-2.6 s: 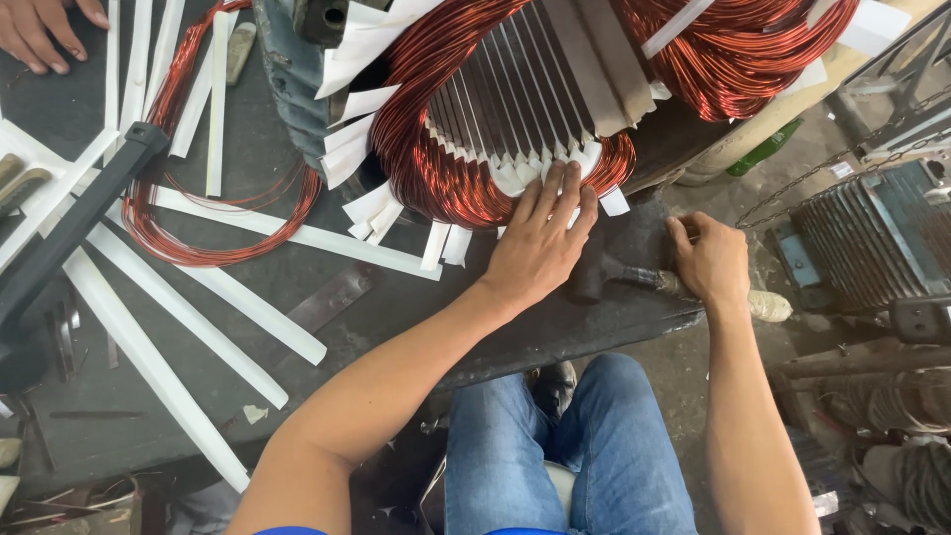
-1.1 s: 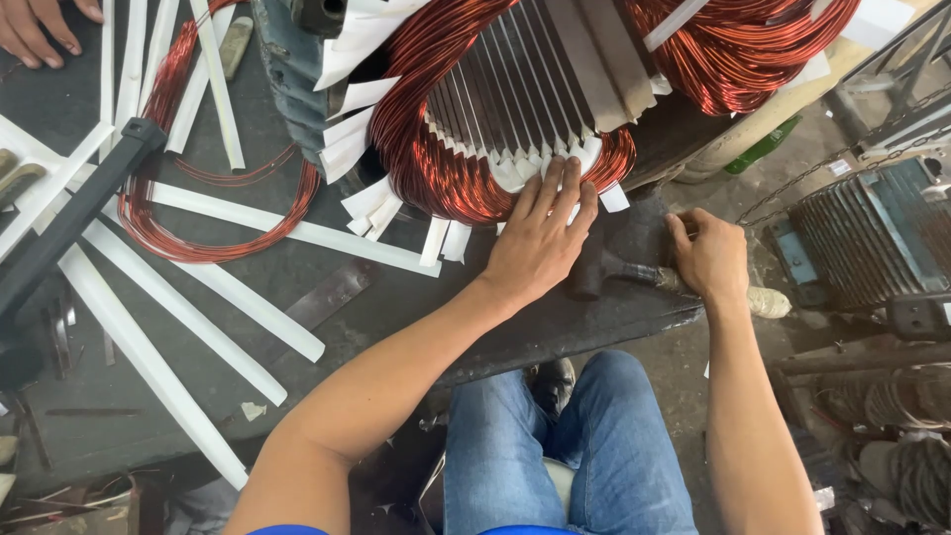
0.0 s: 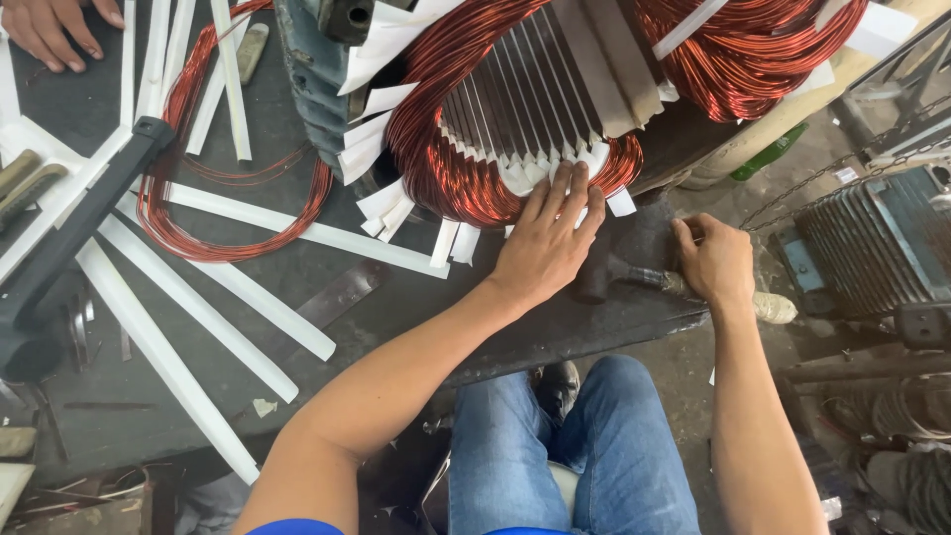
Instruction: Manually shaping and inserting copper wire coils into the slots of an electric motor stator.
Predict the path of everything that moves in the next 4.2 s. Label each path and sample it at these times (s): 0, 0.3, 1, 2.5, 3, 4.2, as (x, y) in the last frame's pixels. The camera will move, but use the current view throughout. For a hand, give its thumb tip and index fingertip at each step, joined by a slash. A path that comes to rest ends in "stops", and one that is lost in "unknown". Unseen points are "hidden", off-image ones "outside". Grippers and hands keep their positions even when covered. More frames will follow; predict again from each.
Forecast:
left hand: (588, 234)/(598, 191) (588, 234)/(598, 191) (588, 232)/(597, 190) (592, 210)/(594, 183) (587, 214)/(595, 184) (584, 210)/(595, 181)

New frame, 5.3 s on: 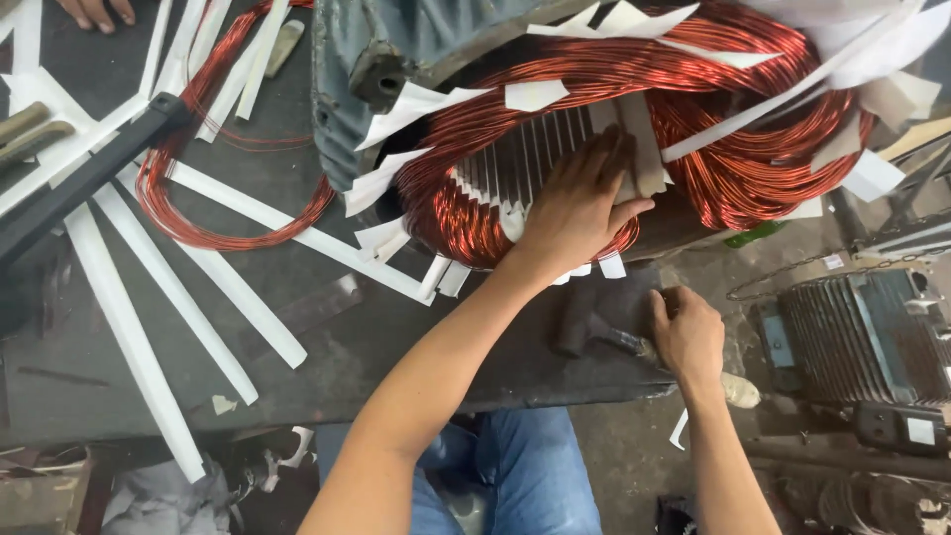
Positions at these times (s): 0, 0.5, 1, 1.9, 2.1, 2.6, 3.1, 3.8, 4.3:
copper wire coil: hidden hidden hidden hidden hidden (583, 164) (582, 184) (599, 192) (647, 167)
left hand: (659, 203)/(630, 138) (652, 199)/(624, 165) (629, 178)/(603, 186) (612, 46)/(572, 50) (629, 116)/(575, 91) (599, 220)/(551, 163) (614, 180)/(607, 175) (642, 154)/(618, 137) (662, 193)/(654, 178)
right hand: (656, 292)/(665, 298) (659, 290)/(665, 298) (659, 290)/(665, 298) (653, 296)/(661, 302) (655, 294)/(662, 297) (624, 265)/(638, 231) (611, 228)/(623, 241) (645, 244)/(637, 239) (662, 227)/(652, 225)

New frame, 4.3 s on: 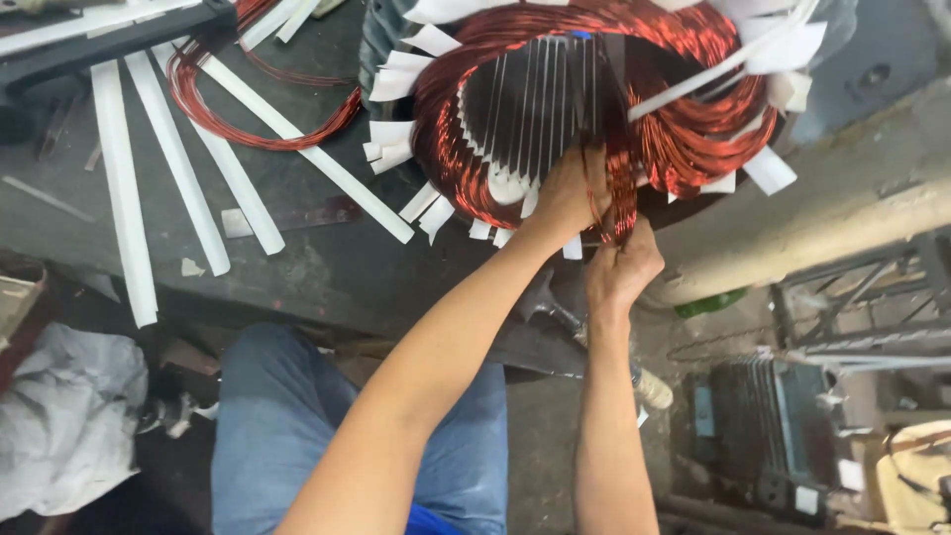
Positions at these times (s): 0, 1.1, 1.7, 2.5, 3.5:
copper wire coil: (618, 163) (591, 174) (578, 162) stops
folded grey paper guide strip: hidden (515, 107) (504, 91) (502, 92) (511, 130)
folded grey paper guide strip: hidden (545, 150) (530, 96) (525, 92) (543, 115)
left hand: (625, 184)/(621, 174) (495, 193)/(494, 200) (503, 170)/(504, 180) (516, 176)/(513, 177) (562, 187)/(549, 158)
right hand: (620, 217)/(613, 216) (612, 213)/(605, 209) (601, 204)/(599, 211) (603, 204)/(599, 213) (612, 212)/(603, 218)

